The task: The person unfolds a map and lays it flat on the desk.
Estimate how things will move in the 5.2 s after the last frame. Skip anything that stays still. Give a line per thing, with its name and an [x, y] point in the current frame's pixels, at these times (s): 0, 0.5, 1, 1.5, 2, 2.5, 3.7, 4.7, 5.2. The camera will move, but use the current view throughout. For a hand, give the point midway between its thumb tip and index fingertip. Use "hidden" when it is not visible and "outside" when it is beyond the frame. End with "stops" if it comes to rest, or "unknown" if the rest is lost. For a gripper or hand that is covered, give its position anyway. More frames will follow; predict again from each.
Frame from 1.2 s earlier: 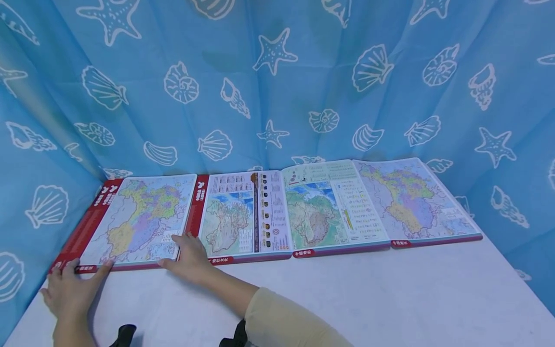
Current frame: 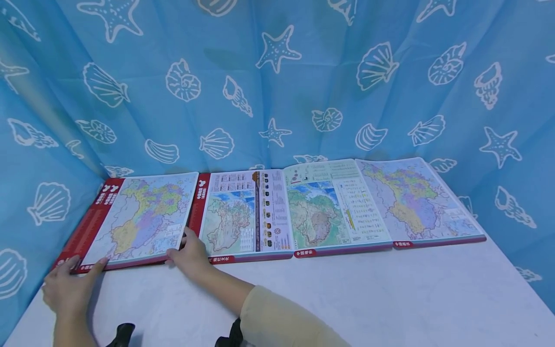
folding map with red edge: [137, 218] [147, 220] [146, 221] [149, 221] [149, 221] [148, 221] [148, 221] [153, 220] [148, 216]
left hand: [98, 258] [100, 258] [99, 256] [96, 256] [95, 254] [100, 245] unknown
right hand: [183, 236] [194, 234] [195, 235] [197, 235] [197, 234] [198, 233] [196, 235] [190, 234] [189, 232]

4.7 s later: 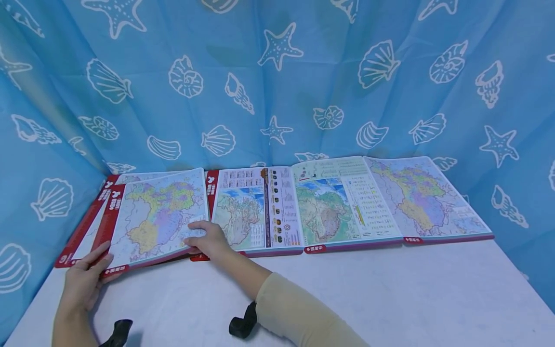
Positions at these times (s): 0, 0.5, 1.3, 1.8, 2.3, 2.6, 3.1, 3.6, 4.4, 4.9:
folding map with red edge: [156, 218] [152, 214] [171, 206] [191, 203] [211, 198] [227, 199] [238, 201] [248, 204] [251, 204] [257, 199]
left hand: [121, 240] [116, 237] [135, 230] [155, 225] [173, 221] [188, 220] [201, 223] [213, 222] stops
right hand: [194, 232] [193, 229] [211, 223] [231, 220] [250, 219] [263, 218] [276, 222] [285, 225] [287, 224] [292, 217]

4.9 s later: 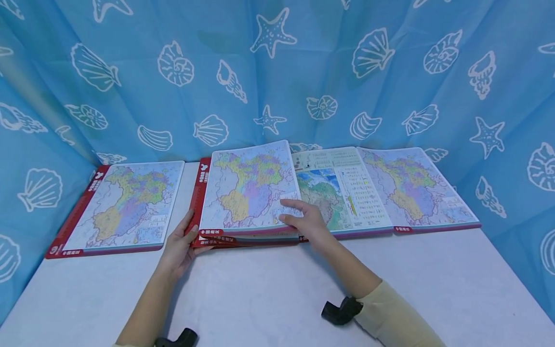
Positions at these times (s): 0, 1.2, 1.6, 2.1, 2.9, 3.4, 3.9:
folding map with red edge: [250, 191] [263, 179] [271, 176] [279, 174] [295, 171] [304, 170] [315, 170]
right hand: [285, 208] [311, 184] [324, 176] [339, 168] [367, 160] [387, 154] [404, 153]

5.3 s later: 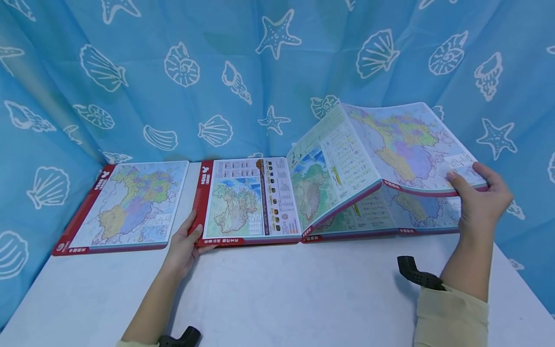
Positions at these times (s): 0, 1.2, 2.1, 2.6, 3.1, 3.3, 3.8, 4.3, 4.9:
folding map with red edge: [330, 173] [338, 186] [337, 191] stops
left hand: [207, 214] [205, 213] [203, 212] [198, 212] [187, 211] [181, 209] [162, 204] [127, 209] [88, 215]
right hand: [462, 167] [465, 192] [460, 202] [460, 202] unknown

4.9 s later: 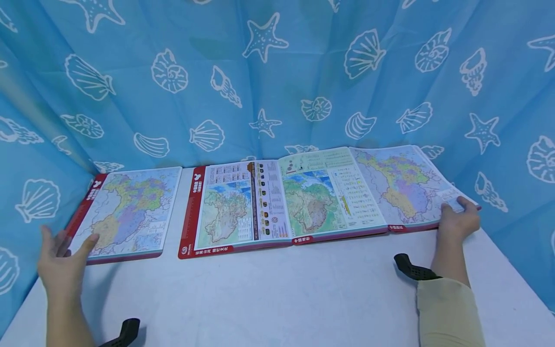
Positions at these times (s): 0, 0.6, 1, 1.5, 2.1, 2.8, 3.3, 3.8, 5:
left hand: [79, 225] [71, 248] [77, 254] [74, 256] [74, 256] [70, 256] [70, 257] [70, 256] [76, 246]
right hand: [451, 199] [451, 198] [457, 200] [456, 197] [432, 180] [403, 169] [373, 166] [355, 166] [264, 177]

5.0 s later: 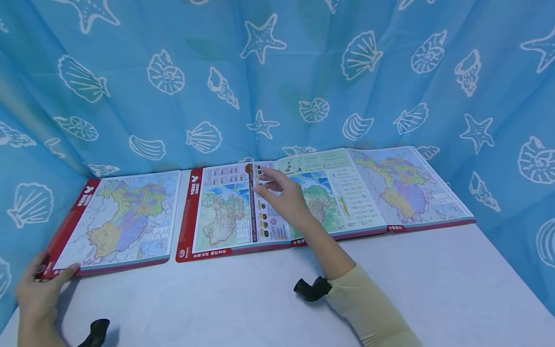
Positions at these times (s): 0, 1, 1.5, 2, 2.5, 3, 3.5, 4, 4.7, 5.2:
folding map with red edge: [117, 221] [114, 225] [114, 224] [114, 224] [113, 226] [114, 224] [118, 227] [119, 224] [124, 215] [138, 206]
left hand: [70, 251] [67, 255] [64, 254] [66, 255] [67, 256] [65, 255] [78, 253] [75, 252] [80, 248] [90, 240]
right hand: [263, 178] [192, 218] [178, 229] [159, 234] [164, 234] [164, 237] [168, 231] [167, 230] [169, 225] [180, 220]

